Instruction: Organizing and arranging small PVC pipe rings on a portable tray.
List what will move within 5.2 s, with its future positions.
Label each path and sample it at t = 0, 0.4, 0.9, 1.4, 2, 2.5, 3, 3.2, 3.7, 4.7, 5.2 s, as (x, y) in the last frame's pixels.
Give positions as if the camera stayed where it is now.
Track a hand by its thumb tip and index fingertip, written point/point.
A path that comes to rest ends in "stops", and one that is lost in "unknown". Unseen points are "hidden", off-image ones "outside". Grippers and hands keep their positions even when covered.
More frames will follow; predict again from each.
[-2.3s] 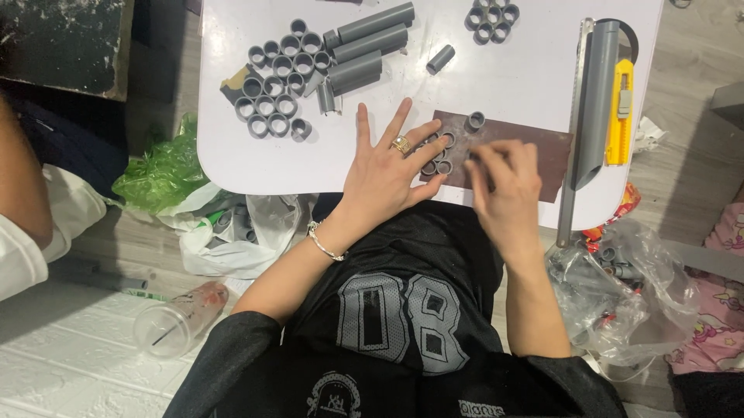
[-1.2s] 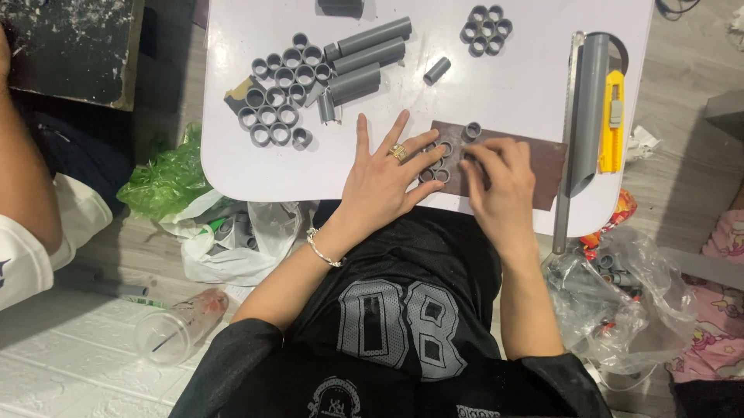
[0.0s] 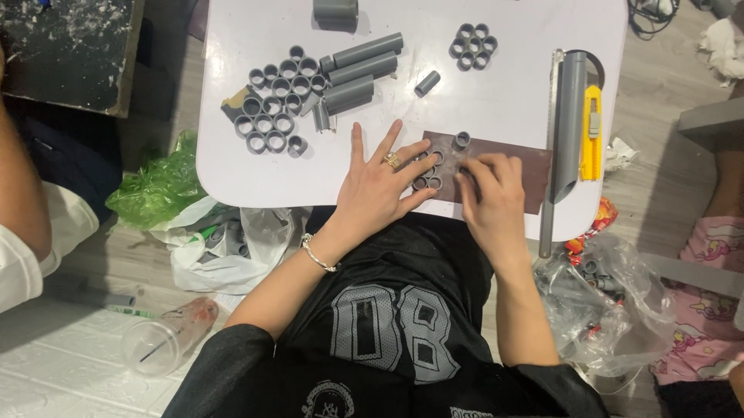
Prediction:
right hand: (461, 174)/(462, 166) (454, 176)/(453, 168) (452, 174)/(452, 165) (454, 169)/(452, 166) (450, 167)/(451, 168) (452, 172)/(453, 173) (454, 183)/(453, 184) (453, 168)/(452, 168) (458, 179)/(456, 180) (454, 178)/(453, 179) (460, 172)/(458, 173)

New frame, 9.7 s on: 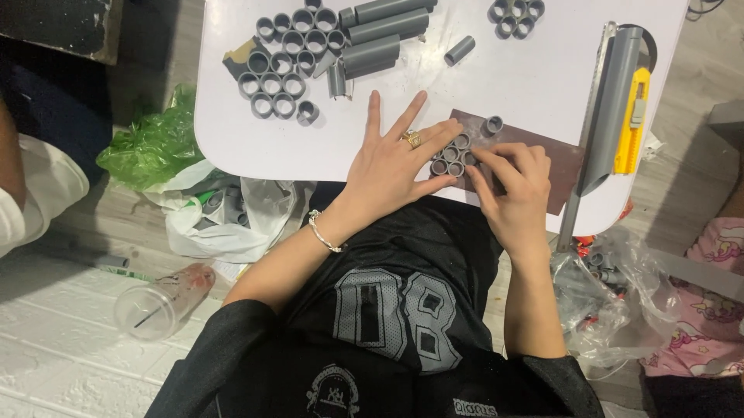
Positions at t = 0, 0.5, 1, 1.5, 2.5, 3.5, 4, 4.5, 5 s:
flower-shaped cluster of grey PVC rings: (450, 154) (448, 155) (446, 154) (446, 153) (445, 152) (444, 152) (432, 150) (400, 142) (399, 140)
small grey PVC ring: (470, 158) (465, 156) (464, 156) (463, 155) (463, 153) (461, 153) (448, 151) (418, 142) (417, 139)
left hand: (456, 181)/(458, 126) (456, 179)/(458, 126) (452, 177)/(460, 124) (453, 177)/(456, 126) (453, 175)/(455, 123) (451, 175)/(454, 123) (441, 176)/(445, 124) (412, 165)/(410, 126) (414, 156)/(412, 116)
right hand: (467, 163)/(470, 152) (470, 161)/(468, 150) (467, 162)/(476, 157) (470, 161)/(471, 150) (469, 157)/(467, 144) (463, 159)/(469, 148) (450, 157)/(458, 147) (422, 144)/(426, 138) (434, 155)/(440, 132)

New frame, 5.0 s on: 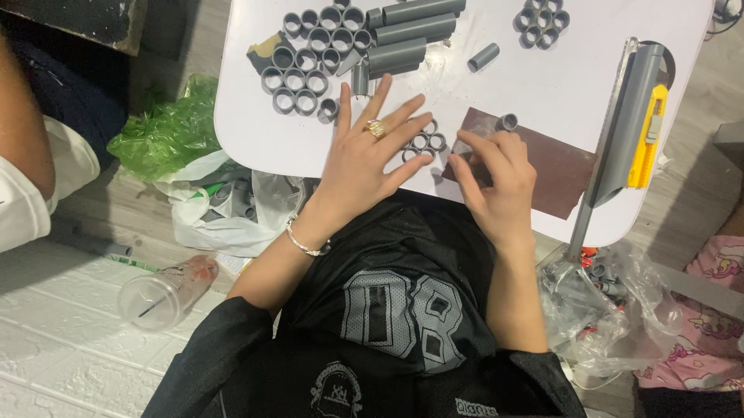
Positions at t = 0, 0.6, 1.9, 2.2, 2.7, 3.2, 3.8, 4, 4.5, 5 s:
flower-shaped cluster of grey PVC rings: (420, 142) (421, 145) (419, 151) (421, 151) (422, 151) (425, 159) stops
left hand: (432, 159)/(432, 118) (433, 172)/(437, 125) (434, 174)/(443, 122) (435, 174)/(442, 122) (433, 177)/(437, 118) (431, 170)/(442, 150) (449, 194)/(465, 172) (461, 193)/(465, 176) (393, 208)/(402, 174) (541, 328)/(636, 257)
right hand: (452, 159)/(460, 136) (442, 152)/(445, 141) (442, 156)/(445, 149) (445, 157)/(448, 149) (453, 165)/(458, 158) (461, 191)/(474, 166) (469, 238)/(467, 267) (471, 229)/(456, 240) (492, 256)/(502, 150) (617, 250)/(663, 131)

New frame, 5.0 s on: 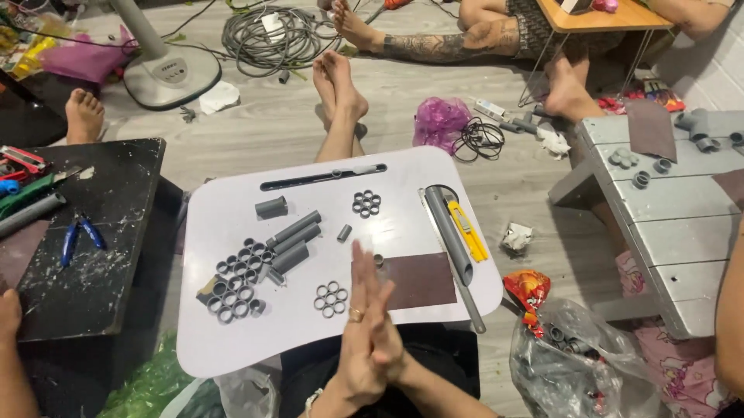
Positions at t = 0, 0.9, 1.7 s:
left hand: (376, 346)/(401, 281) (387, 386)/(417, 304) (376, 380)/(382, 351)
right hand: (393, 283)/(387, 220) (441, 300)/(427, 224) (377, 350)/(381, 346)

